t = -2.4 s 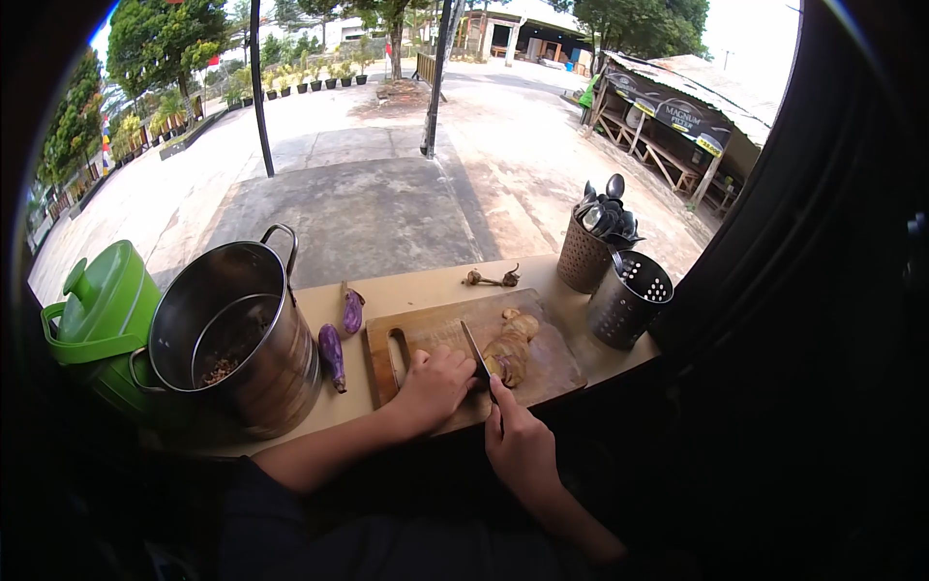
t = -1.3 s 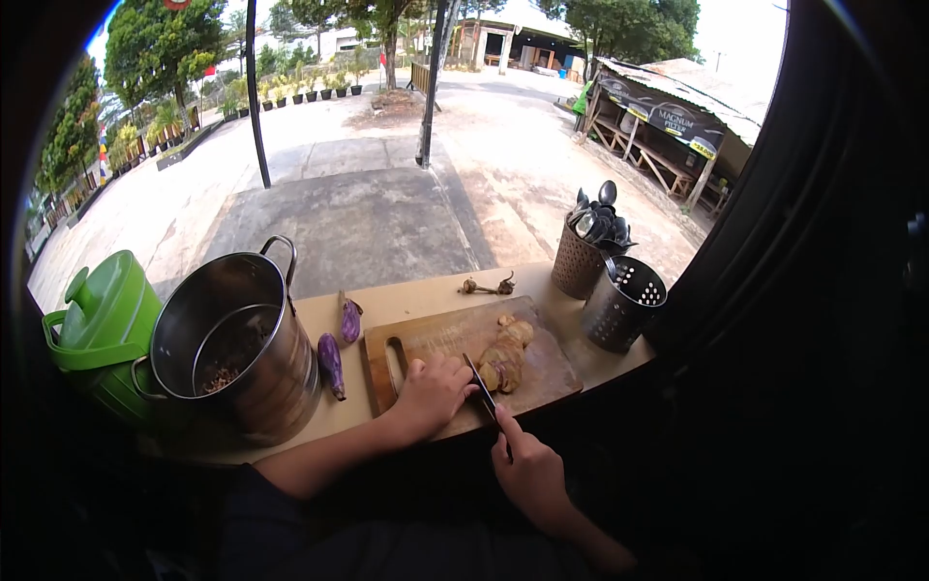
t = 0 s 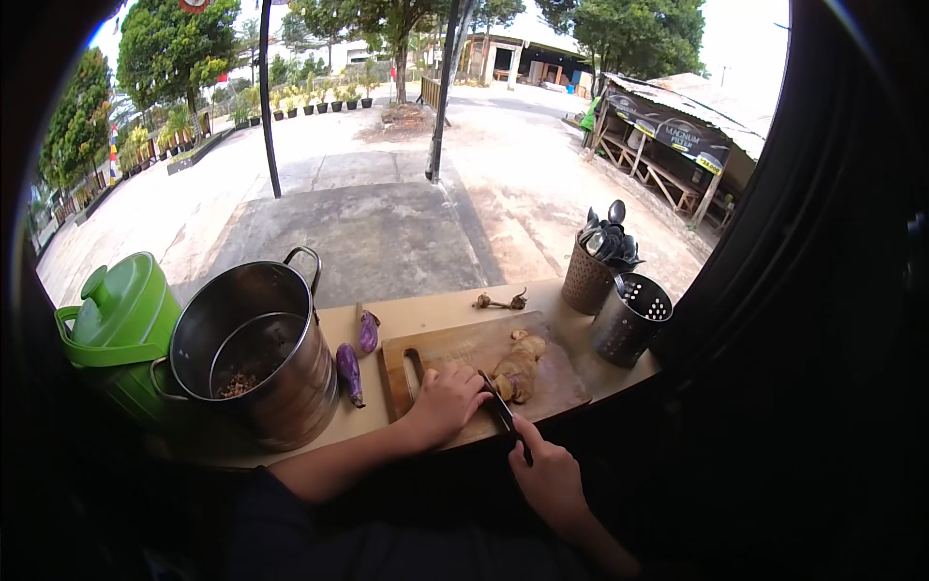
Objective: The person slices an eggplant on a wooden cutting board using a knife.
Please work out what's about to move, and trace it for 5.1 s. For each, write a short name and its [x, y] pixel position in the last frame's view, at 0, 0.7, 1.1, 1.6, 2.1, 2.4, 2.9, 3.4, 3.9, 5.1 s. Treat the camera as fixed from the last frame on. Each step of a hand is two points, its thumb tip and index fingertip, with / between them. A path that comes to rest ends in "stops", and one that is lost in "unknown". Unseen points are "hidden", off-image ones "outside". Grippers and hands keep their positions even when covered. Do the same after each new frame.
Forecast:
black-handled kitchen knife: [504, 411] [510, 434] [503, 430] [501, 414] [498, 412] [499, 421] [482, 428] [482, 430] [480, 421] [473, 411]
small purple eggplant: [483, 395] [479, 390] [477, 389] [476, 393] [470, 405] stops
left hand: [488, 399]/[479, 389] [486, 398]/[469, 387] [486, 401]/[469, 386] [478, 411]/[472, 393] [469, 419]/[452, 395] [470, 414]/[465, 399] [466, 417]/[460, 403] [467, 417]/[462, 404] [462, 415]/[455, 403] [459, 414]/[456, 405]
right hand: [516, 446]/[518, 417] [517, 462]/[521, 436] [511, 460]/[516, 434] [511, 440]/[517, 416] [506, 441]/[511, 414] [508, 454]/[513, 427] [495, 457]/[493, 433] [496, 451]/[494, 426] [494, 452]/[493, 429] [488, 442]/[484, 421]

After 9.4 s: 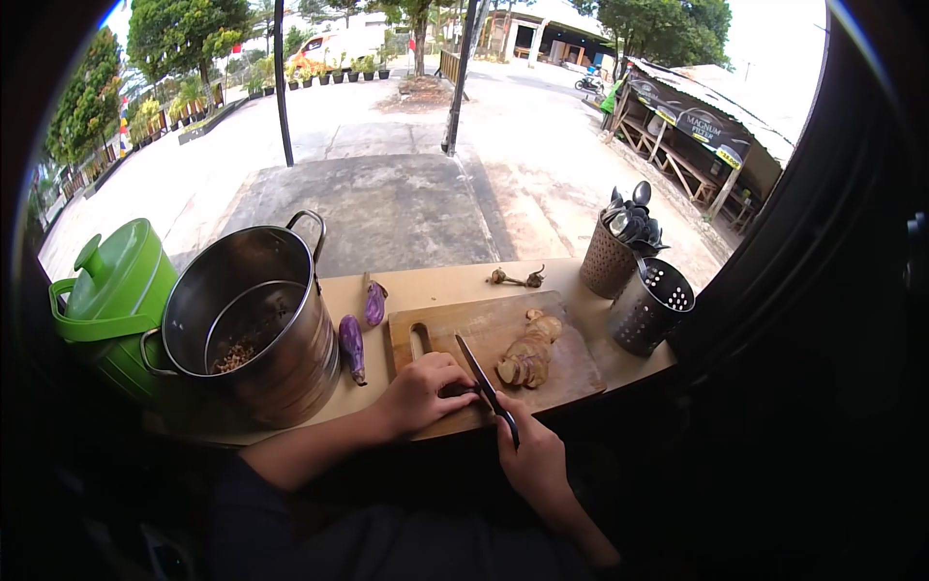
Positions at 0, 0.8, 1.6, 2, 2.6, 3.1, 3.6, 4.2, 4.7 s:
right hand: [500, 422]/[501, 397] [491, 427]/[492, 398] [484, 419]/[486, 389] [483, 416]/[485, 388] [490, 426]/[491, 398] [496, 428]/[496, 399] [506, 434]/[509, 408] [500, 447]/[502, 420] [489, 433]/[493, 402]

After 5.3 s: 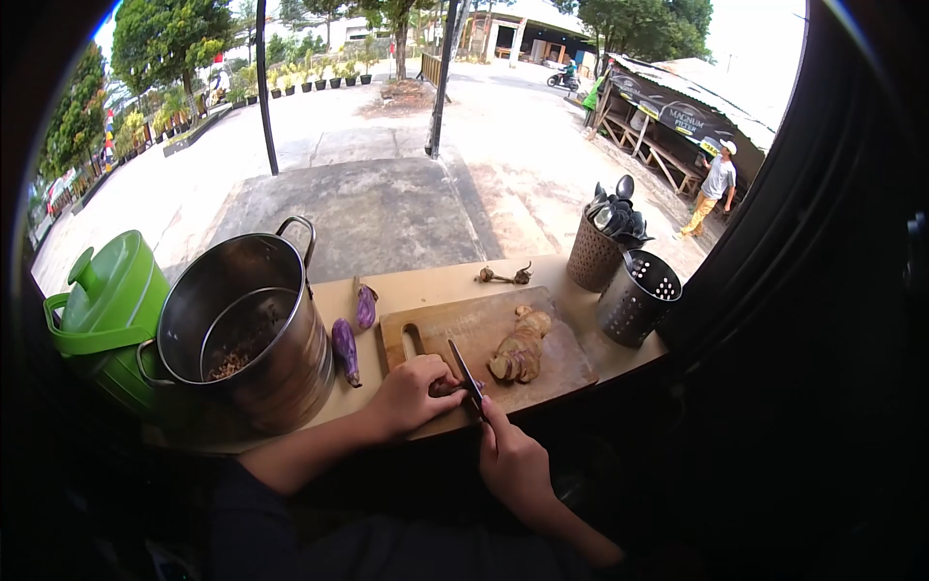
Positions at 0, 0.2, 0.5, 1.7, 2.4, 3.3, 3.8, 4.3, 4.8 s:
black-handled kitchen knife: [473, 388] [478, 397] [466, 382] [484, 406] [476, 394] [468, 378] stops
right hand: [484, 430]/[487, 398] [491, 440]/[492, 409] [476, 415]/[478, 387] [497, 444]/[499, 414] [488, 439]/[490, 407] [476, 413]/[478, 384] stops

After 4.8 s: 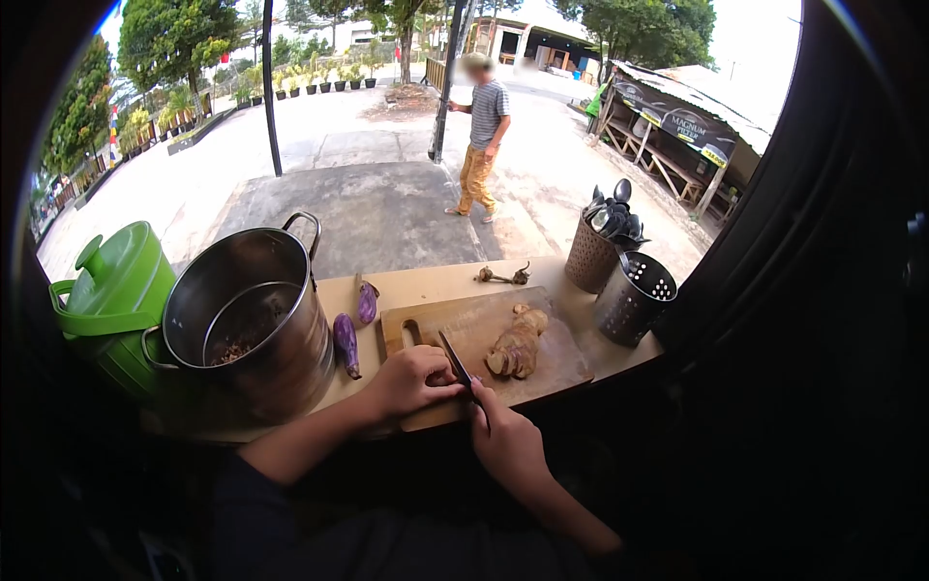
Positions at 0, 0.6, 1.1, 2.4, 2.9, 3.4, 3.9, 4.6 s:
black-handled kitchen knife: [463, 376] [475, 390] [484, 404] [472, 388] [470, 387] [471, 392] [472, 396] [478, 410]
right hand: [476, 411]/[477, 383] [490, 424]/[488, 394] [494, 436]/[494, 404] [483, 429]/[485, 398] [482, 427]/[482, 396] [484, 433]/[483, 403] stops

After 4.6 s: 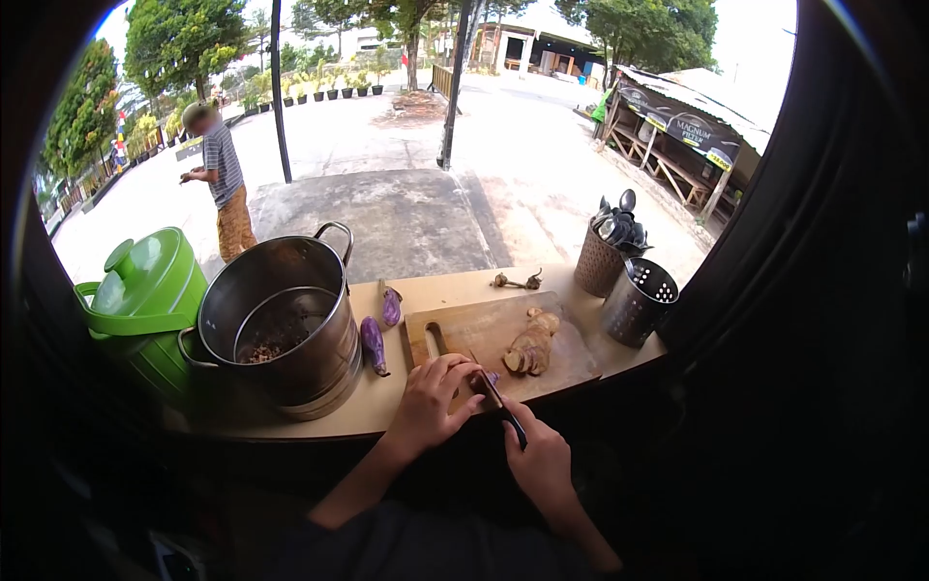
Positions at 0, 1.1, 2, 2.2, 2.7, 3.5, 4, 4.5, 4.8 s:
black-handled kitchen knife: [498, 402] [498, 408] [480, 370] [486, 384] [491, 393] [498, 413] [491, 411] [505, 419] [503, 419]
small purple eggplant: [476, 382] [466, 383] [457, 385] [459, 385] [459, 385] [463, 377] [460, 379] [472, 381] [474, 381]
left hand: [481, 398]/[474, 371] [470, 385]/[466, 378] [471, 386]/[463, 382] [471, 387]/[463, 382] [472, 387]/[463, 384] [474, 385]/[471, 369] [468, 384]/[460, 375] [477, 391]/[475, 365] [478, 394]/[476, 368]
right hand: [506, 425]/[508, 398] [506, 440]/[508, 412] [483, 401]/[489, 374] [494, 422]/[497, 395] [501, 430]/[502, 404] [508, 448]/[511, 420] [503, 447]/[503, 419] [512, 446]/[514, 417] [512, 450]/[512, 421]

